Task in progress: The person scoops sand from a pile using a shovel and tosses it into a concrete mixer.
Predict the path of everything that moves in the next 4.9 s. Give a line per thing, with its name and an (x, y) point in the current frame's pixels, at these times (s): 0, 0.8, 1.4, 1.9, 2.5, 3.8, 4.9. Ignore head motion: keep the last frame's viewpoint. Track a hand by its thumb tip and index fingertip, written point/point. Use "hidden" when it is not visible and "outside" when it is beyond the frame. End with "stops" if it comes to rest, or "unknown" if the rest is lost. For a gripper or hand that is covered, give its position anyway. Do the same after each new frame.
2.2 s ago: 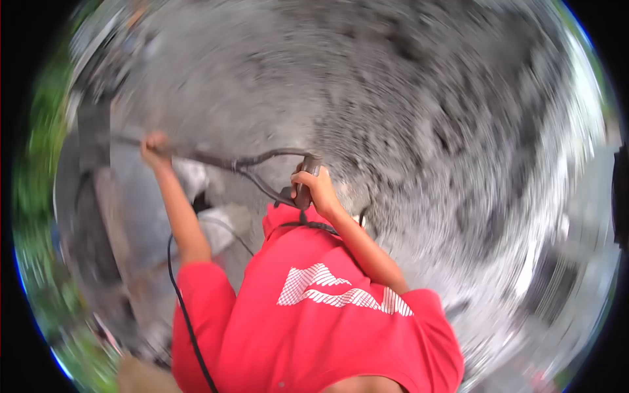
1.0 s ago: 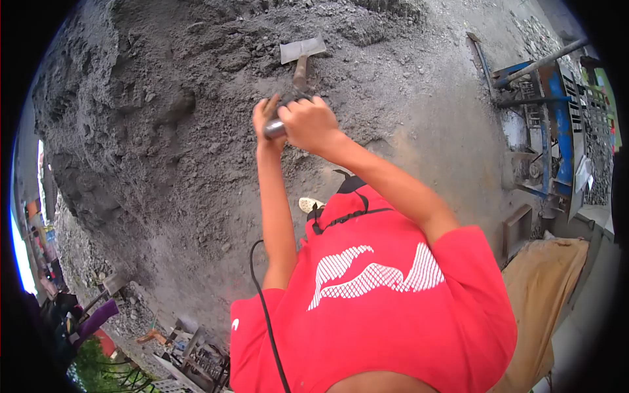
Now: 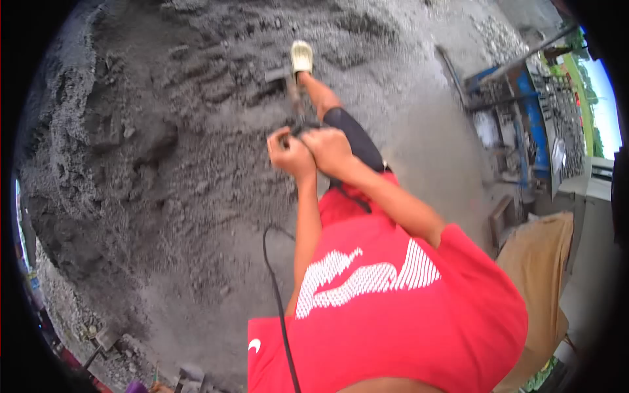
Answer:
metal shovel with D-handle: (294, 96) (296, 129) (305, 113) (308, 122) (328, 131) (394, 169) outside
left hand: (285, 141)/(284, 133) (301, 159)/(299, 152) (313, 159)/(309, 153) (315, 167)/(313, 160) (335, 189)/(331, 187) (398, 167)/(399, 170) outside
right hand: (306, 148)/(308, 145) (319, 170)/(323, 165) (325, 171)/(329, 169) (327, 177)/(331, 173) (362, 195)/(361, 192) (462, 212)/(463, 214) (385, 375)/(382, 379)

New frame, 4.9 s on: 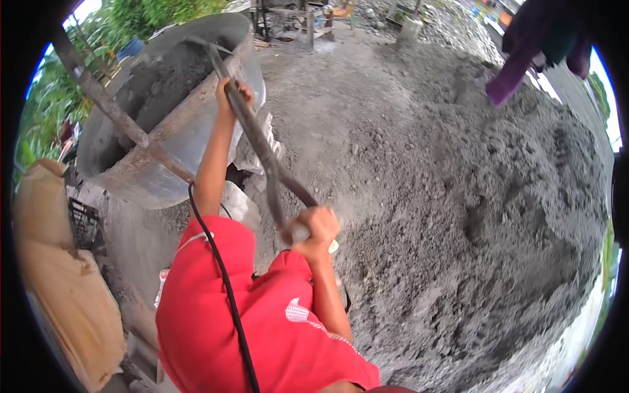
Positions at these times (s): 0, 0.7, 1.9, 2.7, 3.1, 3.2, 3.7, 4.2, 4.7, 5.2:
metal shovel with D-handle: (246, 118) (354, 270) (435, 319) (417, 292) (493, 295) (498, 291) (488, 283) (506, 273) (502, 272) (499, 276)
left hand: (230, 79)/(236, 84) (350, 232)/(346, 234) (427, 292)/(426, 296) (411, 298)/(407, 303) (479, 288)/(470, 297) (487, 272)/(478, 283) (478, 257)/(477, 253) (497, 252)/(503, 254) (493, 246)/(494, 245) (482, 259)/(488, 258)
right hand: (297, 229)/(304, 224) (374, 351)/(389, 349) (423, 314)/(428, 316) (425, 316)/(433, 311) (468, 316)/(477, 311) (479, 301)/(486, 294) (465, 289)/(469, 287) (488, 261)/(488, 263) (480, 259)/(480, 261) (469, 269)/(470, 272)

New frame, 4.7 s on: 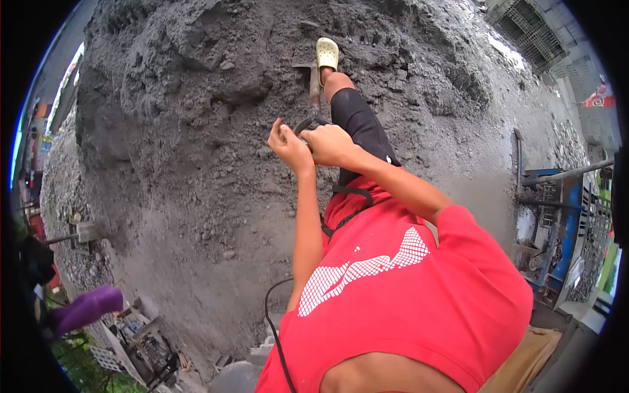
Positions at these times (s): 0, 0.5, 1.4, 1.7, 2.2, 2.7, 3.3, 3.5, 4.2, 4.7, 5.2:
metal shovel with D-handle: (314, 93) (323, 96) (320, 82) (311, 71) (318, 122) (372, 123) (418, 174) (420, 181) (261, 253) outside outside
left hand: (281, 127)/(277, 121) (307, 143)/(302, 132) (299, 117)/(295, 102) (290, 97)/(288, 88) (302, 174)/(299, 173) (361, 144)/(365, 149) (410, 165)/(409, 168) (412, 172)/(411, 176) (253, 249)/(259, 251) outside outside
right hand: (308, 150)/(311, 144) (329, 162)/(330, 153) (322, 145)/(324, 137) (307, 123)/(311, 118) (314, 196)/(314, 189) (417, 195)/(415, 191) (477, 223)/(491, 213) (487, 221)/(492, 221) (371, 207)/(371, 209) outside (246, 354)/(241, 348)

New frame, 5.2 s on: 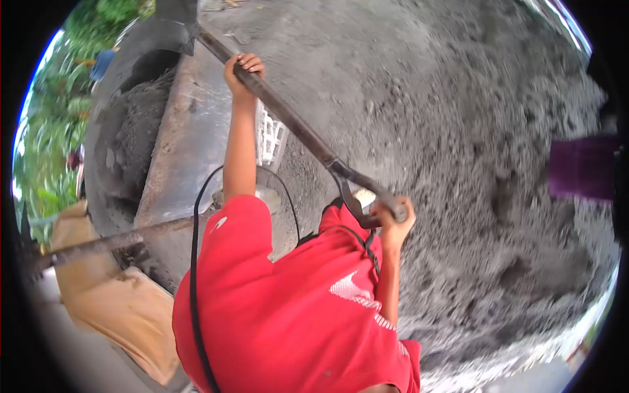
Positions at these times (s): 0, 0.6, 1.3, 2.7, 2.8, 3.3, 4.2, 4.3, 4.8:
metal shovel with D-handle: (275, 106) (401, 299) (464, 296) (484, 276) (498, 284) (481, 257) (465, 238) (465, 239) (446, 251)
left hand: (233, 60)/(237, 64) (409, 257)/(405, 256) (466, 266)/(459, 253) (495, 244)/(503, 239) (509, 244)/(516, 239) (471, 245)/(478, 241) (439, 215)/(442, 210) (437, 215)/(440, 210) (409, 234)/(406, 232)
right hand: (380, 206)/(389, 203) outside/(379, 390) (440, 295)/(435, 299) (468, 260)/(470, 264) (486, 262)/(486, 265) (449, 254)/(449, 258) (420, 223)/(426, 228) (416, 224)/(422, 228) (393, 251)/(393, 251)

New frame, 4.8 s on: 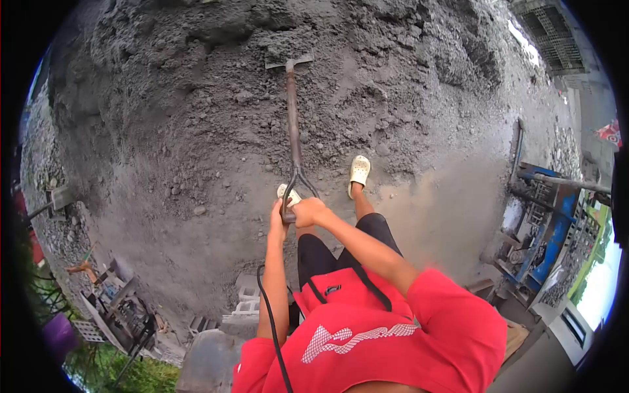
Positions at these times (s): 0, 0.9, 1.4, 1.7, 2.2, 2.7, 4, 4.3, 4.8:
metal shovel with D-handle: (293, 123) (383, 183) (354, 196) (276, 207) outside outside (454, 222) (303, 154) (279, 197)
left hand: (279, 197)/(283, 193) (376, 171)/(375, 175) (356, 186)/(356, 190) (275, 196)/(278, 200) outside outside (430, 149)/(444, 158) (295, 153)/(311, 151) (274, 230)/(271, 222)
right hand: (301, 223)/(303, 217) (441, 255)/(460, 243) (431, 260)/(432, 260) (403, 233)/(405, 232) (229, 389)/(217, 391) (243, 377)/(232, 379) (538, 390)/(542, 379) (312, 212)/(334, 218) (289, 256)/(294, 247)

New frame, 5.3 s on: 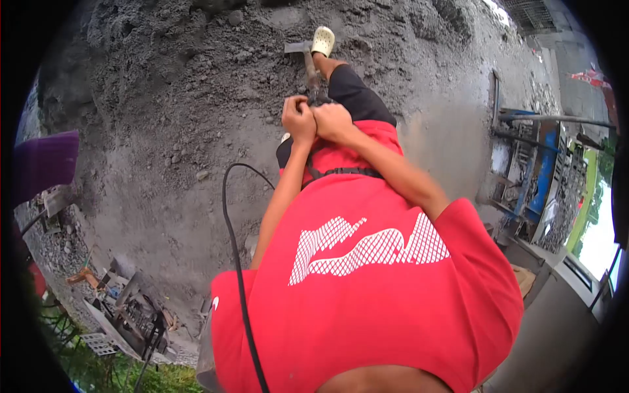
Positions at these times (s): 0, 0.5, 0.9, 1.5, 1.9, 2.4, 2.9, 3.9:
metal shovel with D-handle: (311, 71) (302, 38) (308, 73) (318, 69) (340, 71) (368, 85) (394, 132) (331, 132)
left hand: (301, 105)/(303, 102) (290, 42)/(294, 36) (292, 101)/(292, 94) (306, 93)/(306, 87) (343, 106)/(343, 102) (372, 129)/(368, 131) (379, 121)/(379, 126) (325, 125)/(328, 128)
right hand: (315, 124)/(318, 122) (308, 69)/(312, 67) (308, 119)/(312, 117) (318, 116)/(322, 115) (345, 122)/(348, 122) (392, 147)/(392, 143) (440, 191)/(438, 187) (424, 137)/(427, 138)

